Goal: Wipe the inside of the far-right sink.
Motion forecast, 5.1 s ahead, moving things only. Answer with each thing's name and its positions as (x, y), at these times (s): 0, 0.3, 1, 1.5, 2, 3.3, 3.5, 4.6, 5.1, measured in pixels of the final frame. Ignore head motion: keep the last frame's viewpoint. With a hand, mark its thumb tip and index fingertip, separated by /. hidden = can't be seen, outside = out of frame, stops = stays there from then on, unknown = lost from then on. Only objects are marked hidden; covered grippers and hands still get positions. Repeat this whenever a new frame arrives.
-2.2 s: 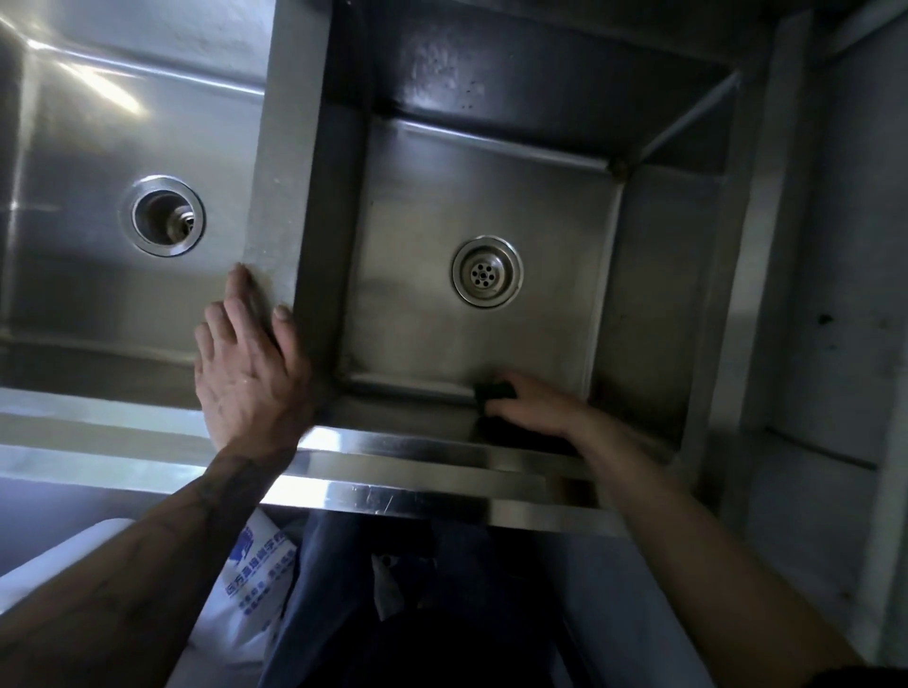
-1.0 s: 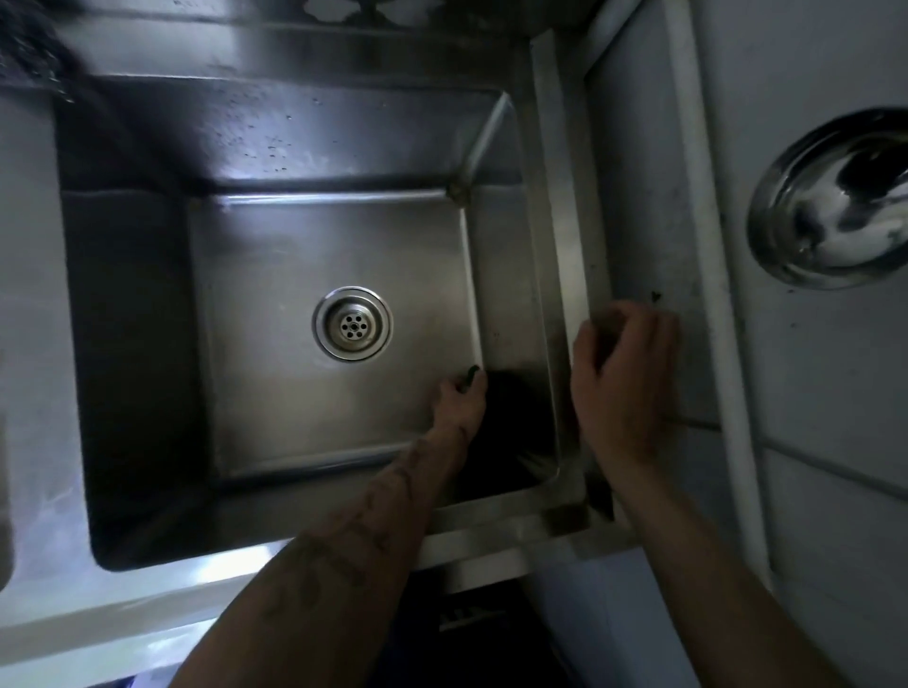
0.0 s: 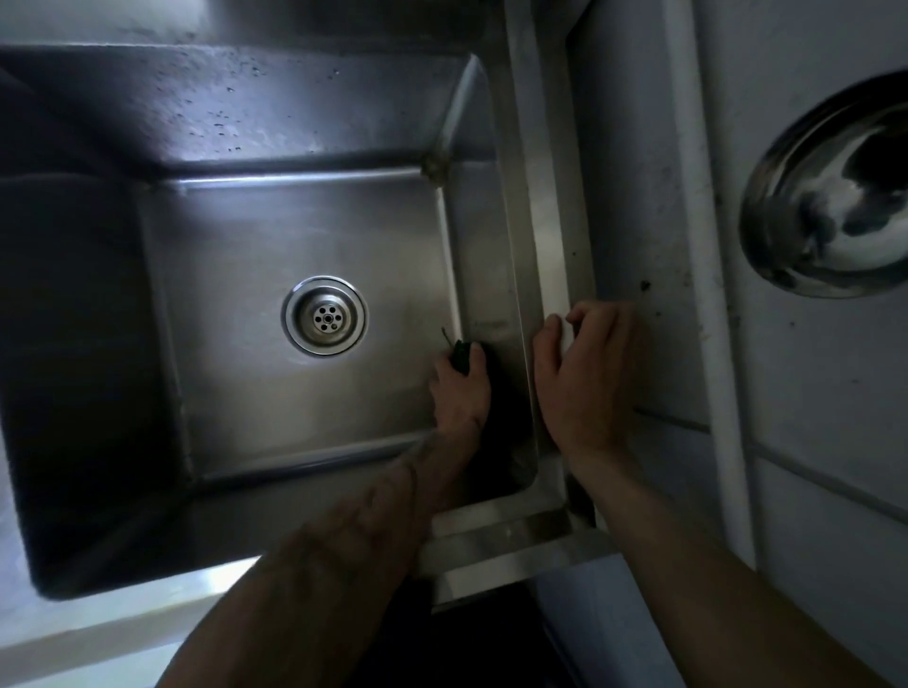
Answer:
dark green rag: (475, 386) (487, 348) (492, 289) (477, 265) (467, 256) (466, 122) (450, 130) (513, 417) (474, 151)
left hand: (480, 343)/(462, 359) (488, 322)/(475, 327) (489, 274)/(481, 276) (473, 232)/(463, 245) (467, 215)/(459, 234) (466, 97)/(460, 109) (452, 121)/(430, 125) (511, 383)/(503, 391) (469, 119)/(460, 142)

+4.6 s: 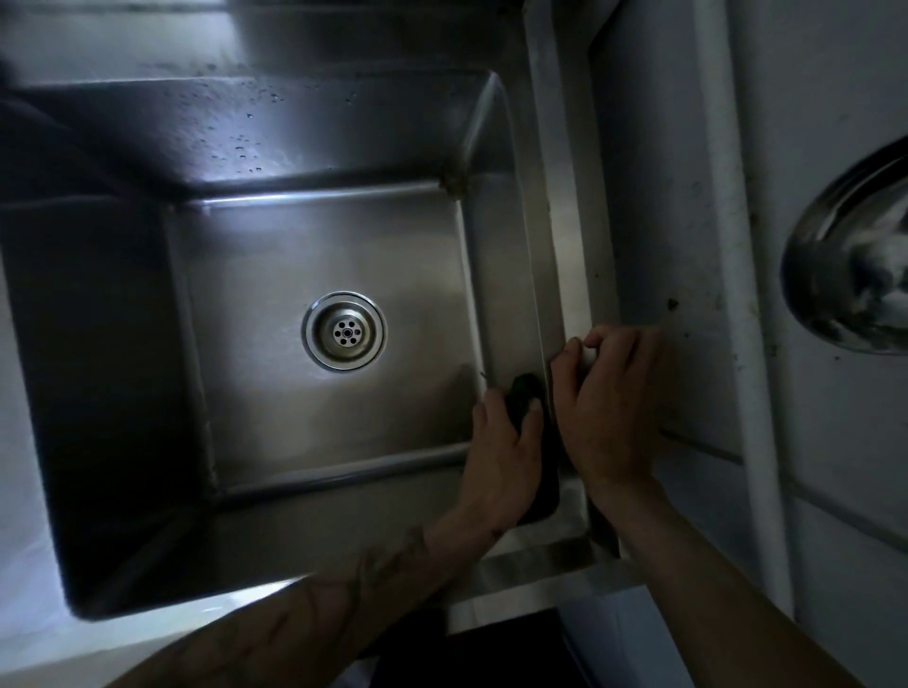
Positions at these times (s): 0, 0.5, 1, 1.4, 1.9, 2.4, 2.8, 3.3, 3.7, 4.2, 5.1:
dark green rag: (533, 440) (493, 167) (567, 92) (565, 55) (579, 158) (593, 290) (600, 360) (614, 397) (630, 463) (615, 531) (524, 546)
left hand: (531, 406)/(523, 412) (488, 136)/(478, 157) (626, 101)/(590, 61) (621, 43)/(585, 7) (634, 172)/(605, 132) (614, 319)/(613, 272) (624, 399)/(625, 351) (627, 426)/(634, 382) (644, 511)/(643, 457) (638, 576)/(668, 511) (355, 590)/(354, 531)
right hand: (578, 345)/(593, 349) (578, 346)/(594, 352) (575, 343)/(592, 351) (578, 345)/(593, 352) (577, 348)/(592, 353) (613, 414)/(622, 420) (622, 431)/(630, 444) (635, 505)/(638, 512) (659, 528)/(653, 525) (685, 596)/(674, 589) (503, 554)/(554, 531)

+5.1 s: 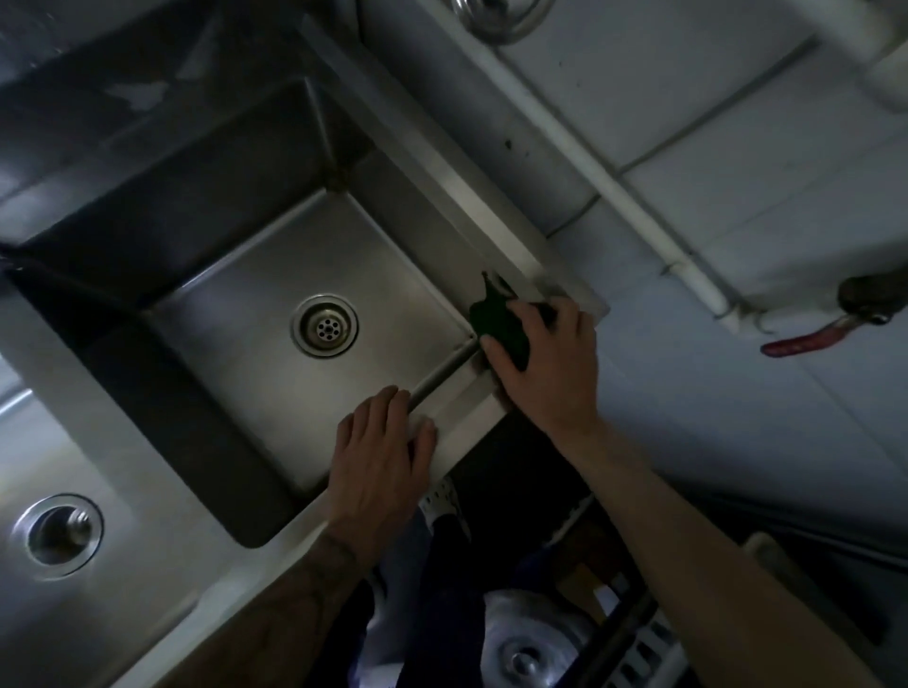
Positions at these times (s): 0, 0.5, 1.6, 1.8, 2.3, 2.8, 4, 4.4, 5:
dark green rag: (506, 325) (465, 380) (449, 384) (329, 501) (215, 594) (151, 508) (3, 339) (63, 414) (155, 517)
left hand: (422, 423)/(402, 402) (421, 420)/(402, 403) (242, 543)/(227, 518) (213, 573)/(194, 537) (137, 658)/(120, 623) (131, 660)/(129, 632) (149, 653)/(135, 622) (142, 656)/(132, 625) (128, 658)/(128, 632)
right hand: (495, 334)/(520, 306) (457, 386)/(477, 353) (436, 388)/(463, 358) (310, 522)/(343, 473) (191, 640)/(233, 581) (129, 533)/(160, 480) outside/(1, 297) (44, 433)/(68, 387) (144, 543)/(159, 490)

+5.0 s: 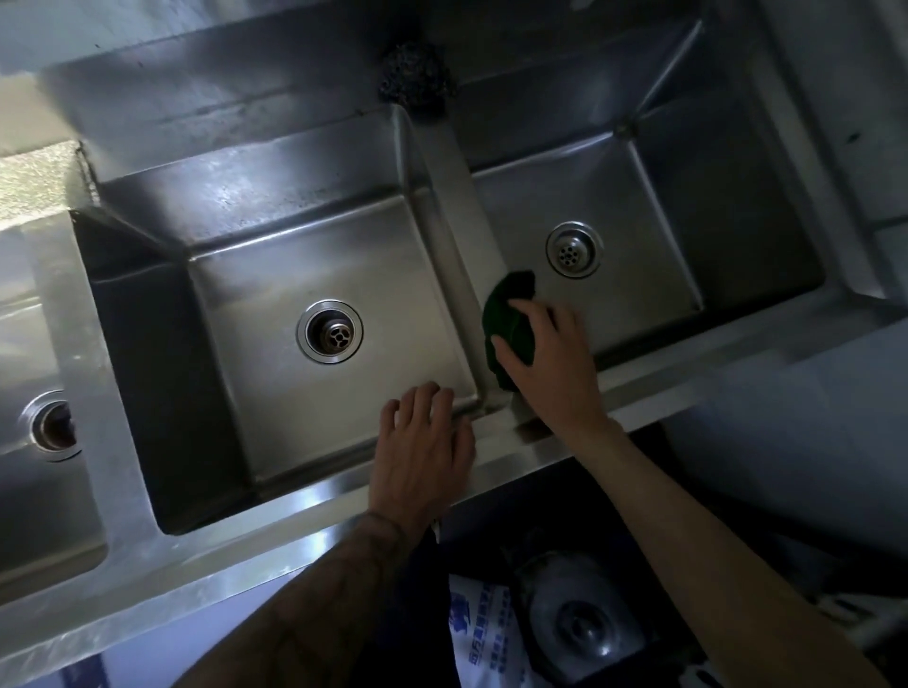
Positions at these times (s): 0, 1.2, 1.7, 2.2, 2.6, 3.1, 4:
dark green rag: (509, 325) (451, 436) (403, 450) (330, 490) (279, 505) (163, 554) (85, 408)
left hand: (456, 421)/(445, 406) (325, 489)/(316, 468) (322, 486)/(316, 465) (270, 501)/(268, 476) (136, 547)/(134, 527) (78, 571)/(72, 543) (61, 575)/(62, 554)
right hand: (499, 340)/(516, 306) (435, 445)/(469, 424) (385, 460)/(421, 437) (318, 502)/(351, 468) (261, 516)/(295, 488) (144, 574)/(183, 530) (61, 422)/(89, 384)

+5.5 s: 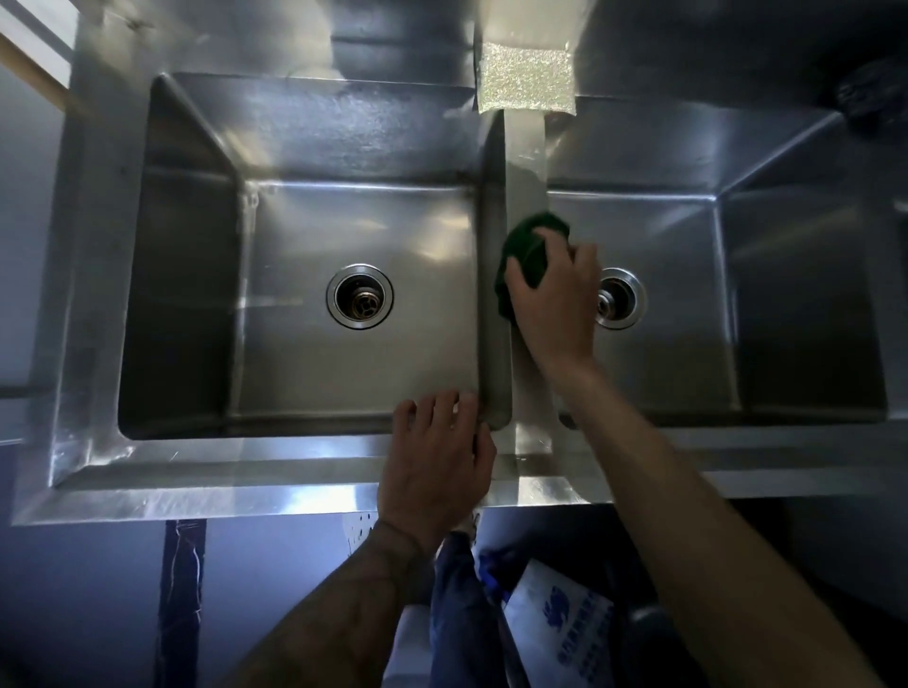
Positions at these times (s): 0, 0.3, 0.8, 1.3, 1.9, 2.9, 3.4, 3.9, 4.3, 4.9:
dark green rag: (528, 258) (546, 423) (458, 460) (449, 458) (315, 443) (44, 394) (62, 300) (89, 161) (93, 140) (89, 93)
left hand: (473, 427)/(462, 416) (472, 424)/(465, 413) (340, 441)/(346, 421) (491, 460)/(464, 436) (347, 452)/(330, 437) (90, 413)/(61, 390) (132, 332)/(97, 303) (149, 204)/(119, 167) (149, 179)/(122, 146) (144, 138)/(110, 98)
right hand: (513, 264)/(536, 238) (538, 435)/(563, 400) (457, 452)/(485, 420) (530, 449)/(517, 429) (394, 415)/(398, 402) (303, 422)/(321, 415) (305, 422)/(318, 414) stops

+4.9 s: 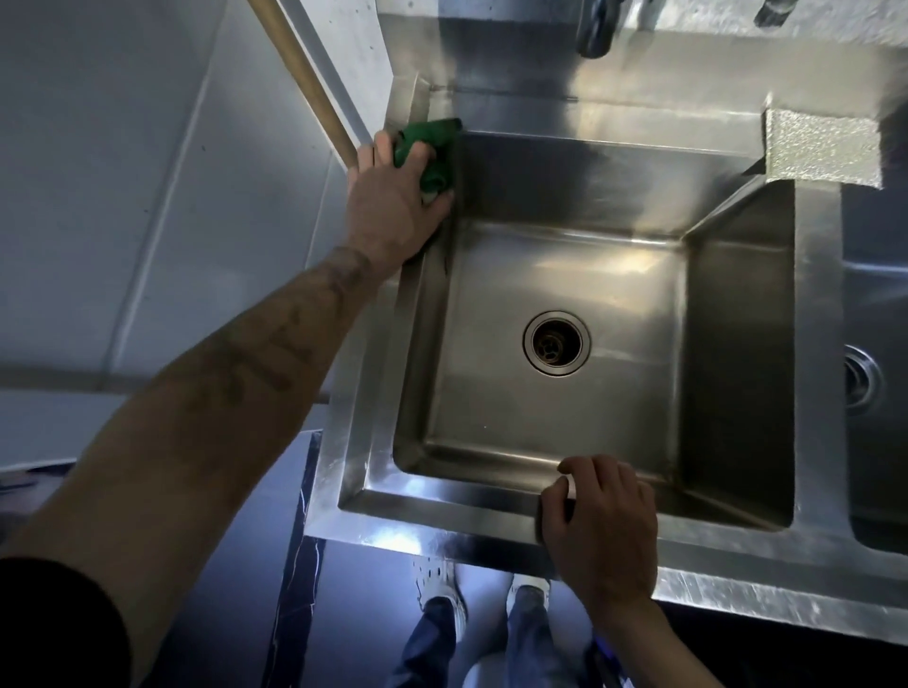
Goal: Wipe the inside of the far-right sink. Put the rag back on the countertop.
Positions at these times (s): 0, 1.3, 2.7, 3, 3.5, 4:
dark green rag: (426, 155) (863, 659) hidden outside hidden hidden
left hand: (446, 192)/(420, 154) (847, 629)/(807, 538) outside outside outside unknown
right hand: (568, 485)/(567, 479) (886, 627)/(902, 549) outside outside unknown

